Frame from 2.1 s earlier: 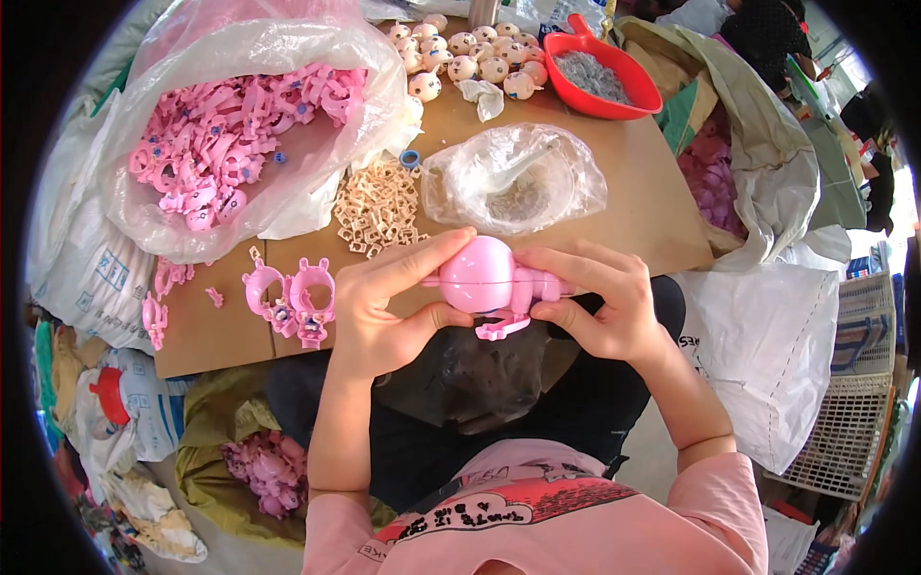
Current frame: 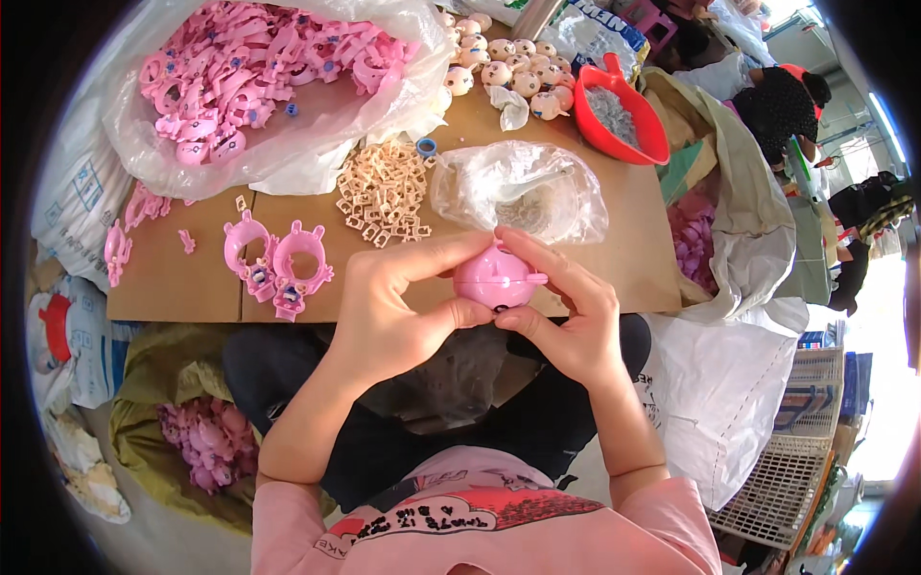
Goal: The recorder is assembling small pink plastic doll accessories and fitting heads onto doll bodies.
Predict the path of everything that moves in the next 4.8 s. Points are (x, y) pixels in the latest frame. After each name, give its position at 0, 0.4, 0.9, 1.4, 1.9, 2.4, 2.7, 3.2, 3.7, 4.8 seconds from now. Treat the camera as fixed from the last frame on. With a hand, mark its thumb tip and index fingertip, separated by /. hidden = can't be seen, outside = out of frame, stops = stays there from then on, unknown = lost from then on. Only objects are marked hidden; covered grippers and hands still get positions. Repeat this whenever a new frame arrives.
pink plastic bear doll: (497, 277) (510, 271) (508, 271) (497, 278) (499, 277) (513, 267) (518, 276) (520, 262) (513, 260) (466, 238)
left hand: (477, 315)/(485, 238) (480, 285)/(481, 226) (462, 301)/(482, 241) (464, 292)/(476, 241) (463, 295)/(469, 256) (472, 303)/(473, 235) (481, 313)/(486, 243) (490, 311)/(489, 239) (489, 312)/(483, 239) (419, 249)/(425, 185)
right hand: (496, 323)/(511, 236) (534, 298)/(533, 226) (573, 290)/(574, 187) (500, 330)/(494, 242) (494, 334)/(487, 271) (554, 307)/(539, 211) (533, 321)/(535, 220) (539, 311)/(536, 203) (533, 290)/(523, 210) (480, 268)/(459, 273)

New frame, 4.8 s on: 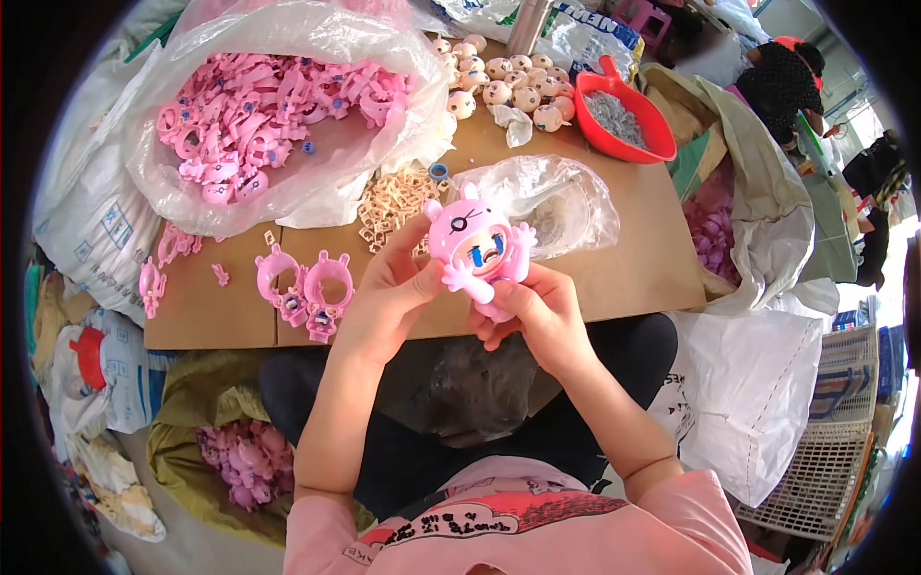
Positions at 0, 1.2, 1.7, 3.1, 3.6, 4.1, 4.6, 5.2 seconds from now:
pink plastic bear doll: (479, 254) (477, 246) (475, 276) (474, 259) (465, 262) (474, 231) (479, 250) (475, 248)
left hand: (436, 268)/(438, 209) (458, 270)/(450, 205) (473, 297)/(474, 223) (466, 275)/(483, 230) (415, 243)/(471, 227) (400, 218)/(461, 197) (490, 282)/(468, 220) (489, 284)/(458, 227)
right hand: (493, 281)/(476, 288) (494, 291)/(510, 248) (519, 338)/(449, 249) (537, 322)/(440, 231) (525, 340)/(438, 205) (511, 289)/(472, 192) (502, 300)/(485, 218) (504, 303)/(482, 206)

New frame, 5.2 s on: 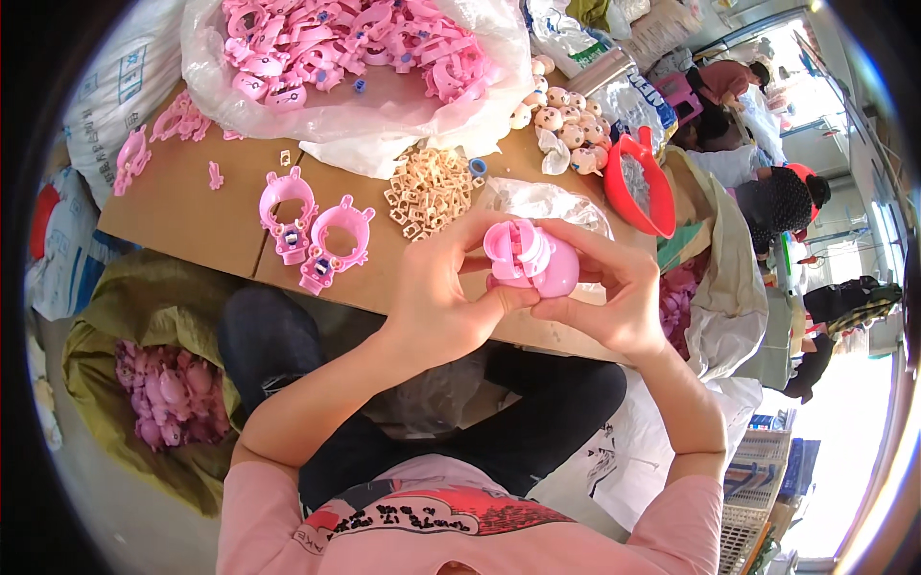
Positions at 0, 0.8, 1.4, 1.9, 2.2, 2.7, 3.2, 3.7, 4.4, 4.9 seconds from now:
pink plastic bear doll: (530, 257) (561, 334) (545, 274) (552, 274) (542, 278) (534, 293) (537, 325) (520, 310) (514, 291) (514, 288)
left hand: (535, 295)/(527, 233) (499, 256)/(547, 237) (535, 290)/(518, 203) (514, 294)/(531, 220) (516, 299)/(543, 228) (516, 320)/(531, 198) (495, 345)/(552, 279) (509, 298)/(513, 250) (490, 267)/(499, 246) (493, 262)/(500, 243)
right hand: (534, 315)/(546, 223) (577, 357)/(567, 304) (529, 311)/(578, 237) (574, 301)/(568, 234) (573, 312)/(564, 240) (557, 334)/(583, 289) (556, 357)/(580, 323) (543, 348)/(553, 296) (518, 328)/(499, 322) (521, 319)/(496, 313)

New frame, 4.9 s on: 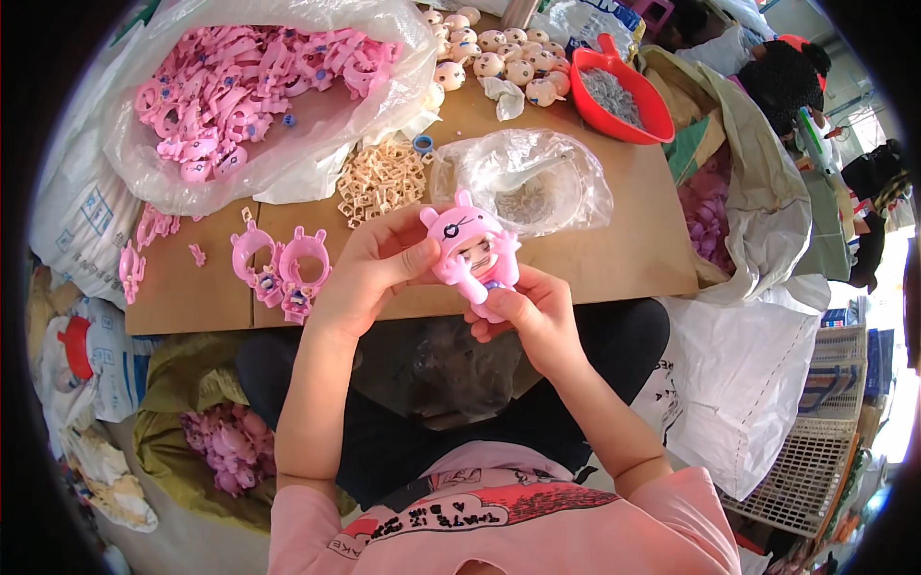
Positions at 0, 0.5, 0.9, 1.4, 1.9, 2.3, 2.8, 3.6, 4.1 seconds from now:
pink plastic bear doll: (473, 256) (475, 256) (498, 264) (479, 328) (486, 331) (486, 339) (516, 365) (499, 351) (483, 352)
left hand: (430, 240)/(447, 215) (437, 243)/(457, 214) (460, 260)/(470, 221) (480, 384)/(465, 285) (492, 384)/(484, 304) (490, 379)/(473, 286) (500, 384)/(507, 343) (487, 359)/(481, 354) (474, 361)/(462, 357)
right hand: (489, 288)/(471, 286) (493, 291)/(474, 288) (508, 306)/(485, 294) (490, 355)/(471, 306) (512, 352)/(506, 276) (520, 375)/(525, 275) (500, 403)/(515, 331) (485, 397)/(501, 313) (502, 374)/(514, 335)

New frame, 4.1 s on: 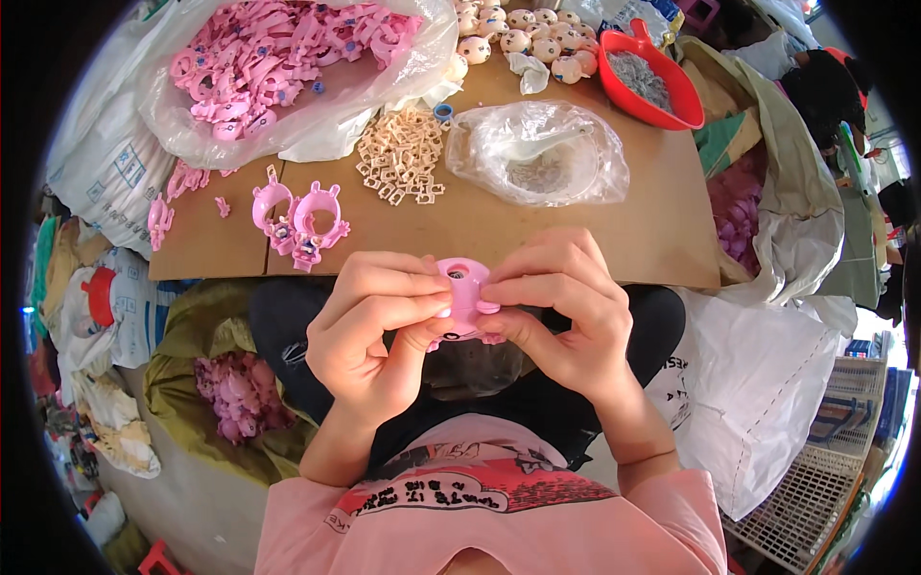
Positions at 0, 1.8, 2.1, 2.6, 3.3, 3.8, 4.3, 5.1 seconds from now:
pink plastic bear doll: (463, 300) (460, 274) (458, 273) (358, 294) hidden hidden hidden hidden
pink doll body shell with ring opening: (317, 223) (317, 223) (317, 223) (317, 223) (317, 223) (317, 223) (317, 223) (426, 240)
cream doll head with painted face: hidden hidden hidden hidden hidden hidden (606, 90) (434, 328)
left hand: (453, 309)/(439, 301) (428, 257)/(419, 234) (427, 258)/(420, 233) (324, 283)/(317, 241) (207, 352)/(198, 353) (242, 292)/(225, 260) (326, 266)/(261, 221) (425, 285)/(381, 239)
right hand: (483, 328)/(496, 286) (477, 307)/(464, 296) (477, 307)/(463, 291) (444, 326)/(435, 265) (535, 106)/(527, 97) (575, 72)/(567, 53) (609, 105)/(644, 62) (524, 248)/(519, 235)

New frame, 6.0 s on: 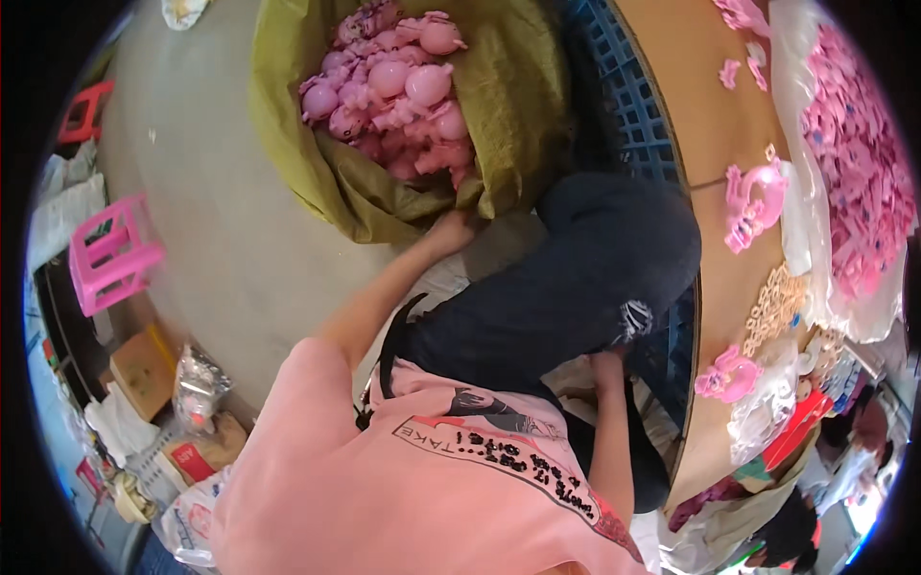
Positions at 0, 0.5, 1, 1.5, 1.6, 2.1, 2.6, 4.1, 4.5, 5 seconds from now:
cream doll head with painted face: (658, 410) (658, 410) (658, 410) hidden hidden hidden (667, 381) (752, 464) (758, 433) (758, 431)
left hand: (484, 222)/(478, 219) (490, 261)/(497, 259) (394, 277)/(399, 277) (397, 266)/(402, 268) (411, 267)/(416, 271) (400, 217)/(405, 219) (735, 441)/(755, 421) (670, 375)/(759, 376) (676, 389)/(761, 373) (690, 407)/(770, 362)
right hand: (586, 335)/(593, 319) (560, 344)/(565, 331) (525, 293)/(526, 281) (554, 327)/(557, 320) (551, 337)/(554, 331) (548, 350)/(555, 337) (676, 444)/(672, 407) (756, 483)/(770, 473) (761, 443)/(773, 436) (753, 445)/(776, 430)

